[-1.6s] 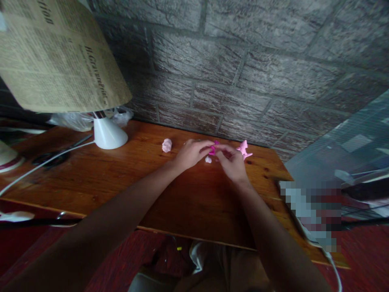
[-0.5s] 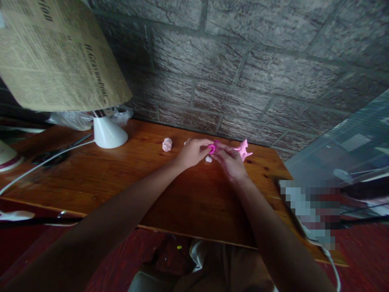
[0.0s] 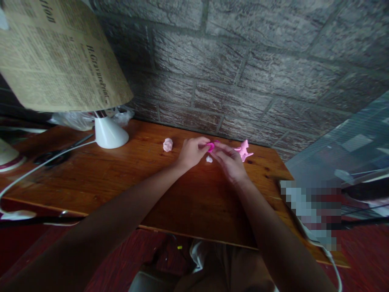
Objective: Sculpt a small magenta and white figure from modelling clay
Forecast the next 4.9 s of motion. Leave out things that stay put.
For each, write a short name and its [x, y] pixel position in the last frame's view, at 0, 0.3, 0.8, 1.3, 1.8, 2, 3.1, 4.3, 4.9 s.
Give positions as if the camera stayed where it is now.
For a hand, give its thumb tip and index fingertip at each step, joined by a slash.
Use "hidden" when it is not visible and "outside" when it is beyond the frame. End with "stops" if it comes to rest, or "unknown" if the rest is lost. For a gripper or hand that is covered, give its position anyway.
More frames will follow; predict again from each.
thin cupped magenta clay piece: [210, 147] [211, 146] [216, 144] [216, 146] [216, 145] [216, 144] [214, 143] [217, 143] [213, 138]
left hand: [212, 145]/[213, 144] [213, 145]/[215, 148] [215, 146]/[217, 135] [215, 152]/[218, 150] [217, 148]/[218, 147] [217, 149]/[217, 146] [218, 144]/[215, 142] [219, 149]/[221, 147] [216, 144]/[214, 137]
right hand: [213, 150]/[214, 144] [211, 151]/[211, 145] [219, 145]/[219, 144] [217, 145]/[217, 147] [218, 144]/[216, 144] [220, 144]/[216, 143] [217, 144]/[215, 144] [220, 141]/[217, 144] [219, 141]/[213, 147]

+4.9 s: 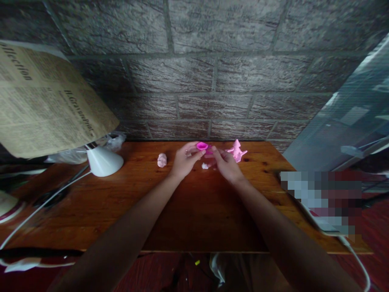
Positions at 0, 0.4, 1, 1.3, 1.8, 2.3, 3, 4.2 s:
small white clay piece: [205, 166] [205, 162] [209, 149] [207, 150] [209, 149] [209, 148] [210, 148] [215, 148]
left hand: [206, 151]/[203, 144] [202, 151]/[199, 144] [208, 159]/[206, 148] [209, 159]/[208, 148] [204, 151]/[205, 146] [204, 150]/[204, 146] [205, 149]/[204, 146] [200, 147]/[200, 144]
right hand: [208, 148]/[205, 154] [203, 164]/[201, 159] [207, 152]/[207, 148] [207, 153]/[205, 148] [209, 152]/[206, 148] [208, 151]/[209, 149] [213, 148]/[212, 145] [218, 146]/[219, 144]

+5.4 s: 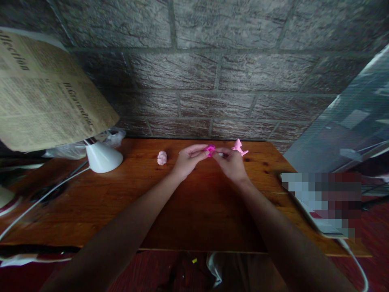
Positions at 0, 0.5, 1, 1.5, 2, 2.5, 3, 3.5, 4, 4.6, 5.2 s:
thin cupped magenta clay piece: [210, 152] [210, 153] [204, 152] [201, 153] [202, 153] [204, 159] [204, 158] [206, 158] stops
small white clay piece: [220, 153] [219, 154] [217, 154] [214, 157] hidden hidden hidden [214, 159] stops
left hand: [212, 155]/[209, 147] [212, 154]/[211, 148] [205, 152]/[204, 140] [207, 153]/[205, 151] [205, 154]/[206, 152] [205, 155]/[206, 151] [205, 154]/[205, 152] [206, 154]/[207, 152] [208, 157]/[209, 154] [207, 151]/[207, 151] [210, 152]/[209, 153]
right hand: [209, 151]/[208, 151] [209, 152]/[207, 151] [207, 153]/[205, 152] [204, 159]/[202, 159] [205, 157]/[203, 157] [207, 155]/[205, 157] [206, 154]/[205, 156] [208, 153]/[207, 154] [208, 153]/[209, 154] stops

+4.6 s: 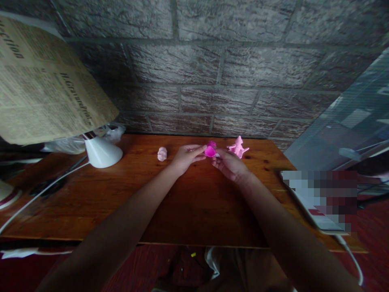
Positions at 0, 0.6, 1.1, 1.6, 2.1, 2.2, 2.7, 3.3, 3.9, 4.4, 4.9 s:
thin cupped magenta clay piece: [210, 152] [210, 153] [209, 153] [197, 151] [196, 156] stops
small white clay piece: [217, 155] [216, 155] [215, 155] [212, 152] [212, 152] [212, 151] [210, 150] [208, 151] [209, 148] [206, 155] [206, 145]
left hand: [209, 147]/[208, 148] [211, 149]/[210, 150] [209, 151]/[211, 150] [196, 151]/[200, 150] [209, 150]/[211, 144] [214, 155]/[216, 145] [216, 155]/[217, 145] [210, 146]/[208, 145] [209, 147]/[217, 146] [210, 149]/[217, 147] [214, 151]/[216, 145]
right hand: [210, 148]/[213, 150] [209, 149]/[213, 150] [208, 149]/[211, 151] [209, 148]/[212, 148] [209, 148]/[210, 148] [211, 146]/[211, 148] [210, 145]/[208, 149] [208, 150]/[206, 148] [206, 152]/[201, 161] [208, 151]/[207, 165] [208, 148]/[204, 156]

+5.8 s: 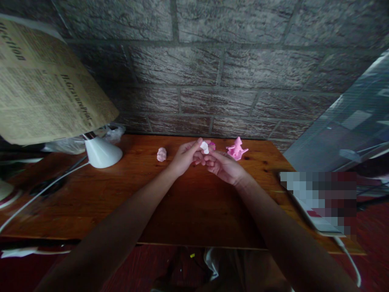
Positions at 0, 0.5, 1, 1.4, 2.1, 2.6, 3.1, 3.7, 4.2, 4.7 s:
small white clay piece: [205, 148] [207, 148] [206, 146] [208, 146] [206, 148] [213, 147] [212, 149] [213, 154] [214, 149] [215, 154]
left hand: [203, 139]/[212, 143] [211, 152]/[212, 143] [208, 149]/[210, 149] [207, 143]/[212, 148] [207, 143]/[212, 142] [185, 128]/[195, 127] [213, 148]/[211, 150] [213, 150]/[211, 152] [220, 154]/[216, 155] [217, 149]/[212, 153]
right hand: [207, 148]/[206, 155] [208, 148]/[209, 153] [207, 149]/[205, 156] [207, 148]/[204, 158] [210, 145]/[204, 156] [211, 145]/[208, 154] [213, 146]/[206, 156] [213, 150]/[208, 153] [216, 144]/[213, 147] [213, 145]/[213, 154]

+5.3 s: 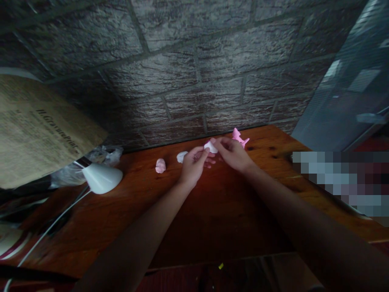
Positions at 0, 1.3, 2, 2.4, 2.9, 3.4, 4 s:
left hand: [212, 148]/[210, 151] [208, 147]/[207, 151] [206, 144]/[206, 149] [207, 145]/[207, 149] [205, 144]/[205, 150] [204, 143]/[205, 148] [207, 147]/[204, 144]
right hand: [208, 141]/[212, 151] [205, 150]/[206, 149] [206, 147]/[206, 151] [206, 146]/[206, 149] [203, 157]/[202, 146] [205, 151]/[206, 143] [204, 150]/[206, 149]

